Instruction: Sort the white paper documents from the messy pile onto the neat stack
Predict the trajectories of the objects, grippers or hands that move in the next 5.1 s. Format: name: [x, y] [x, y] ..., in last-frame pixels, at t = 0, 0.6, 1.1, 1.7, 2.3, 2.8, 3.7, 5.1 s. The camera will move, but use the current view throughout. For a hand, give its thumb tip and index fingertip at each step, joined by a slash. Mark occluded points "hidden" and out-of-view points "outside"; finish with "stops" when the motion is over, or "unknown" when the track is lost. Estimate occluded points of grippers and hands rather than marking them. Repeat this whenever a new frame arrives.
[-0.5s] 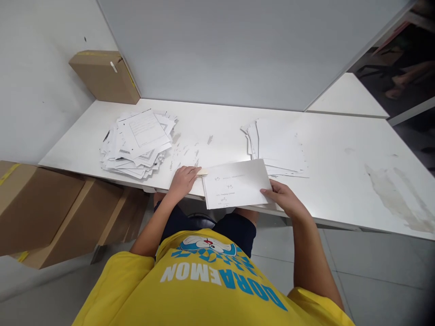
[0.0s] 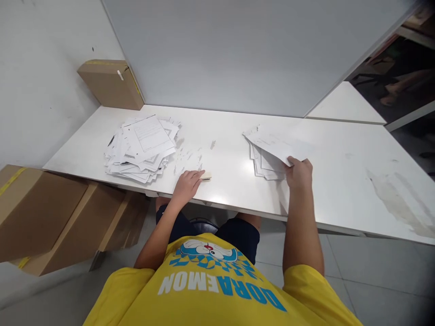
white paper set with printed lined box: [150, 136] [150, 136] [150, 136] [169, 146] [171, 149] [184, 149] [174, 148] [223, 141]
left hand: [201, 179]/[205, 171] [201, 179]/[205, 169] [165, 158]/[158, 146] [167, 163]/[172, 160] [157, 162]/[149, 145] [147, 154]/[142, 151] [162, 154]/[163, 145] [214, 139]/[210, 132]
right hand: [288, 158]/[298, 159] [276, 161]/[303, 159] [249, 160]/[256, 150] [181, 145]/[180, 149] [179, 147]/[178, 145] [190, 146]/[190, 145] [187, 150]/[187, 142] [229, 156]/[227, 149]

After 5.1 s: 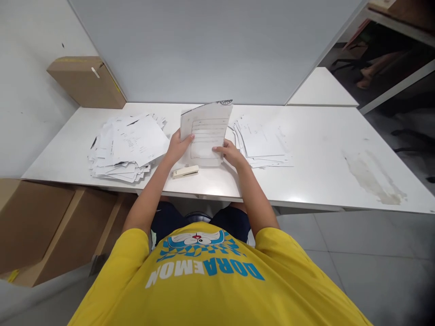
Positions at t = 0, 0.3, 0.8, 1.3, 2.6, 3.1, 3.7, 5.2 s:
white paper set with printed lined box: [205, 135] [226, 141] [229, 150] [229, 165] [261, 137] stops
white paper set with black edge smudge: [141, 139] [141, 139] [141, 139] [141, 139] [141, 139] [147, 144] [162, 143] [164, 131]
left hand: [196, 134]/[192, 127] [197, 157]/[194, 139] [191, 167]/[190, 162] [194, 171]/[195, 162] [195, 173]/[198, 165] [156, 167]/[163, 156] [157, 162]/[149, 147] [148, 142]/[138, 130]
right hand: [212, 150]/[210, 142] [228, 158]/[228, 150] [226, 168]/[228, 162] [223, 177]/[224, 173] [270, 143]/[275, 133] [236, 146]/[231, 140] [175, 147]/[175, 144] [180, 142]/[179, 137]

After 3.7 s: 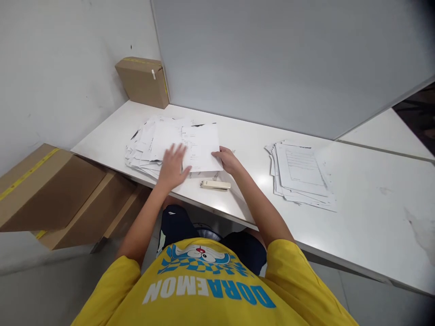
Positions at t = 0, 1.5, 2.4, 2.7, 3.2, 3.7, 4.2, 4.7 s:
white paper set with black edge smudge: [200, 148] [206, 137] [238, 158] [243, 139] [237, 142] [238, 148] [260, 146] [259, 197]
left hand: [190, 164]/[187, 148] [188, 144]/[180, 130] [224, 148]/[229, 145] [233, 136]/[231, 138] [225, 137]/[223, 135] unknown
right hand: [210, 154]/[210, 150] [217, 150]/[216, 145] [253, 156]/[254, 158] [258, 149]/[254, 153] [259, 149]/[254, 152] [255, 149]/[254, 149] [261, 167]/[260, 162] [253, 206]/[249, 209]

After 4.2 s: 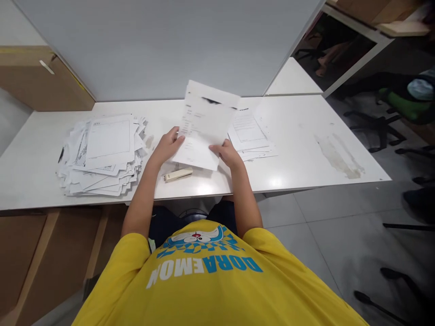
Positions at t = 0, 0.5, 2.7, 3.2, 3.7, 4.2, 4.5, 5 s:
white paper set with black edge smudge: [205, 127] [221, 173] hidden [243, 132] [247, 120] stops
white paper set of forms and notes: [109, 141] [109, 141] [109, 141] [109, 141] [109, 141] [109, 141] [109, 141] [118, 149]
left hand: [183, 138]/[184, 131] [184, 176]/[185, 169] [175, 174]/[181, 171] [176, 174]/[180, 172] [176, 174]/[181, 172] [178, 176]/[182, 167] [179, 178]/[181, 168] [133, 167]/[129, 157]
right hand: [211, 147]/[210, 143] [217, 184]/[216, 188] unknown

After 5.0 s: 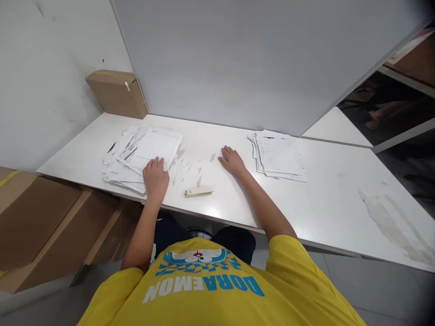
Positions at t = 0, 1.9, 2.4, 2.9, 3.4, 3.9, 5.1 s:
white paper set of forms and notes: [156, 150] [219, 155] [216, 158] [216, 159] [217, 138] [216, 165] [223, 146]
left hand: [164, 169]/[162, 159] [172, 153]/[173, 149] [162, 158]/[164, 152] [225, 170]/[230, 165] [200, 147]/[193, 132] [203, 154]/[203, 145] [212, 137]/[209, 136]
right hand: [220, 157]/[221, 149] [233, 149]/[225, 151] [226, 162]/[226, 153] [229, 154]/[226, 153] [229, 153]/[229, 148] [228, 158]/[227, 154] [232, 163]/[233, 167]

